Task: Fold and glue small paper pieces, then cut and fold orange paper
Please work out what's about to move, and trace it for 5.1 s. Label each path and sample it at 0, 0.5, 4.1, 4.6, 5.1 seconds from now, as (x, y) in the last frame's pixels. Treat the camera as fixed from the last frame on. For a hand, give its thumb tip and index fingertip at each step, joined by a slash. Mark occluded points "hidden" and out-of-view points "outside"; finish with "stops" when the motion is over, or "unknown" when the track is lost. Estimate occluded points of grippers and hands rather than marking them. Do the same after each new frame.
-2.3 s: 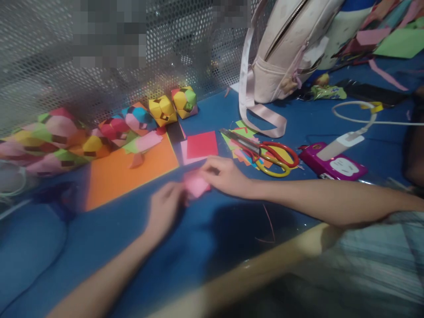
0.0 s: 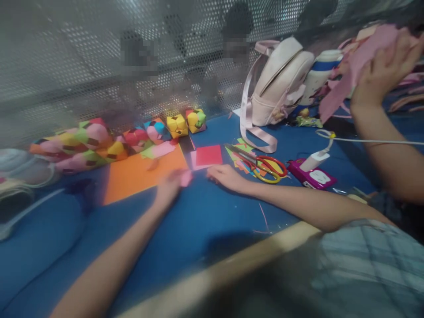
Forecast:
pink and red folded paper piece: (186, 178) (189, 178) (141, 219) (160, 202) (170, 193)
dark blue hot glue gun: (83, 191) (83, 191) (157, 170) (182, 187) (186, 192)
left hand: (182, 176)/(185, 174) (185, 179)/(191, 173) (129, 214)/(145, 207) unknown
right hand: (208, 170)/(208, 180) (205, 144)/(211, 149) (149, 186)/(151, 190) (179, 194)/(178, 190) (188, 199)/(188, 190)

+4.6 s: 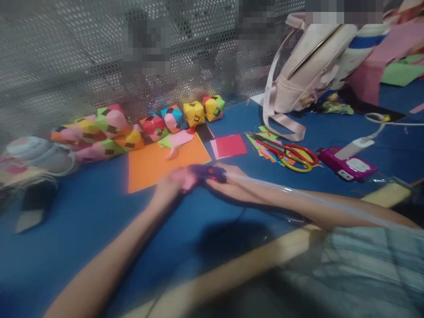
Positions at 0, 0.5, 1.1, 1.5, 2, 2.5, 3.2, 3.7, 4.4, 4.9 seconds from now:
pink and red folded paper piece: (190, 189) (193, 181) (195, 182) (195, 183) (196, 183) (196, 183) (192, 179) (191, 180) (208, 197) (215, 206)
dark blue hot glue gun: (209, 174) (210, 179) (211, 177) (211, 177) (210, 177) (211, 176) (216, 172) (222, 170) stops
right hand: (208, 181)/(206, 177) (213, 187)/(211, 178) (212, 185)/(213, 180) (212, 184)/(214, 180) (211, 184)/(213, 179) (211, 184)/(213, 180) (213, 180)/(209, 174) (221, 179)/(219, 173) (222, 205)/(230, 205) (218, 197)/(218, 199)

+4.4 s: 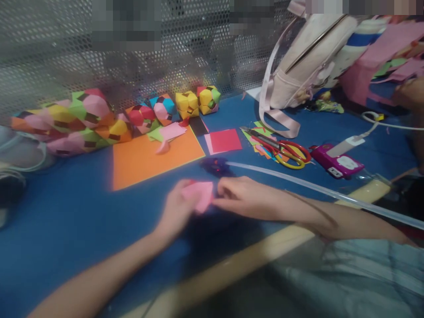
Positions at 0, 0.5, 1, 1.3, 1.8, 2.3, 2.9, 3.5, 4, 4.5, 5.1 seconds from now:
pink and red folded paper piece: (201, 195) (209, 205) (210, 203) (209, 205) (211, 208) (210, 202) (206, 196) (205, 197) (194, 185) (190, 180) (191, 184)
dark blue hot glue gun: (216, 166) (216, 166) (216, 166) (216, 166) (216, 166) (216, 166) (216, 166) (216, 166) (216, 166) (218, 164) (216, 181)
left hand: (202, 192)/(198, 189) (209, 202)/(204, 198) (199, 193)/(199, 196) (200, 193)/(200, 197) (201, 199)/(201, 199) (199, 197)/(200, 196) (200, 192)/(193, 194) (201, 188)/(204, 187) (192, 178)/(192, 179) (185, 176)/(187, 177) (189, 178)/(191, 179)
right hand: (217, 204)/(225, 203) (213, 196)/(212, 198) (214, 194)/(207, 192) (217, 194)/(209, 199) (213, 196)/(206, 196) (209, 196)/(207, 194) (211, 188)/(214, 192) (211, 188)/(219, 196) (229, 191)/(244, 194) (217, 170)/(210, 168) (212, 186)/(215, 181)

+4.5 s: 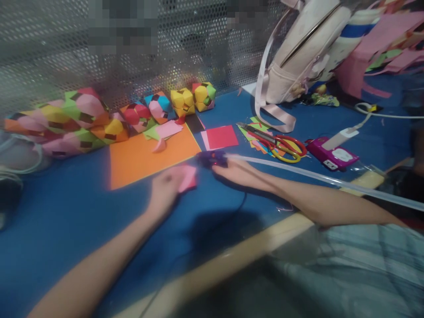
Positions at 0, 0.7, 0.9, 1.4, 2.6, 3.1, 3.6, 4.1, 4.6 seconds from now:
pink and red folded paper piece: (187, 178) (189, 181) (189, 182) (188, 181) (189, 181) (188, 181) (190, 183) (192, 186) (202, 199)
dark blue hot glue gun: (213, 160) (212, 177) (212, 177) (213, 175) (213, 174) (212, 173) (215, 161) stops
right hand: (214, 167)/(206, 165) (208, 182)/(212, 177) (209, 182)/(212, 178) (209, 181)/(214, 177) (208, 181)/(214, 176) (210, 180)/(214, 175) (212, 170)/(212, 165) (230, 189)/(246, 187) (205, 190)/(211, 188)

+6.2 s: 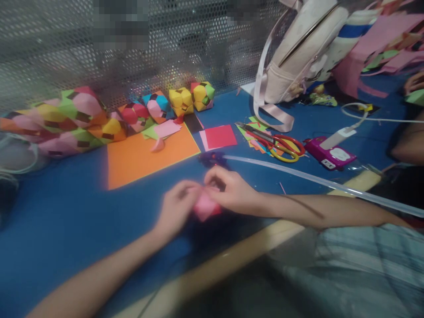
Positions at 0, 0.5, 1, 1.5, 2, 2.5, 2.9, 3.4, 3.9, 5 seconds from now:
pink and red folded paper piece: (206, 204) (197, 189) (202, 199) (193, 187) (186, 180) (185, 179) (186, 181) stops
dark blue hot glue gun: (213, 160) (213, 160) (213, 160) (213, 160) (215, 160) (211, 169) (210, 178) stops
left hand: (199, 190)/(201, 189) (186, 187)/(184, 187) (204, 190)/(203, 189) (189, 178)/(189, 180) (182, 173)/(181, 178) stops
right hand: (207, 190)/(208, 188) (204, 192)/(205, 185) (210, 190)/(211, 194) (218, 196)/(223, 196) (215, 171)/(211, 164) (207, 177)/(207, 174) (208, 184)/(211, 178) stops

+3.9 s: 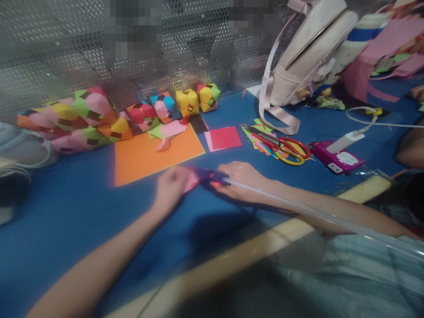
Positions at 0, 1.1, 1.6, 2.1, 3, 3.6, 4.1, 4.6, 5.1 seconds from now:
pink and red folded paper piece: (191, 180) (192, 181) (190, 179) (190, 178) (195, 184) (204, 194) stops
dark blue hot glue gun: (214, 178) (215, 177) (216, 175) (217, 173) (218, 158) stops
left hand: (187, 173)/(187, 178) (187, 173)/(188, 177) (185, 172)/(186, 177) (185, 172)/(186, 175) (189, 176)/(189, 176) (197, 183)/(199, 183) (198, 184)/(200, 185) stops
right hand: (213, 185)/(217, 179) (211, 183)/(217, 178) (212, 182)/(217, 177) (212, 181)/(217, 175) (217, 198)/(228, 202) (213, 185)/(210, 181) (211, 186)/(206, 191) (208, 188)/(206, 182) (211, 187)/(202, 191)

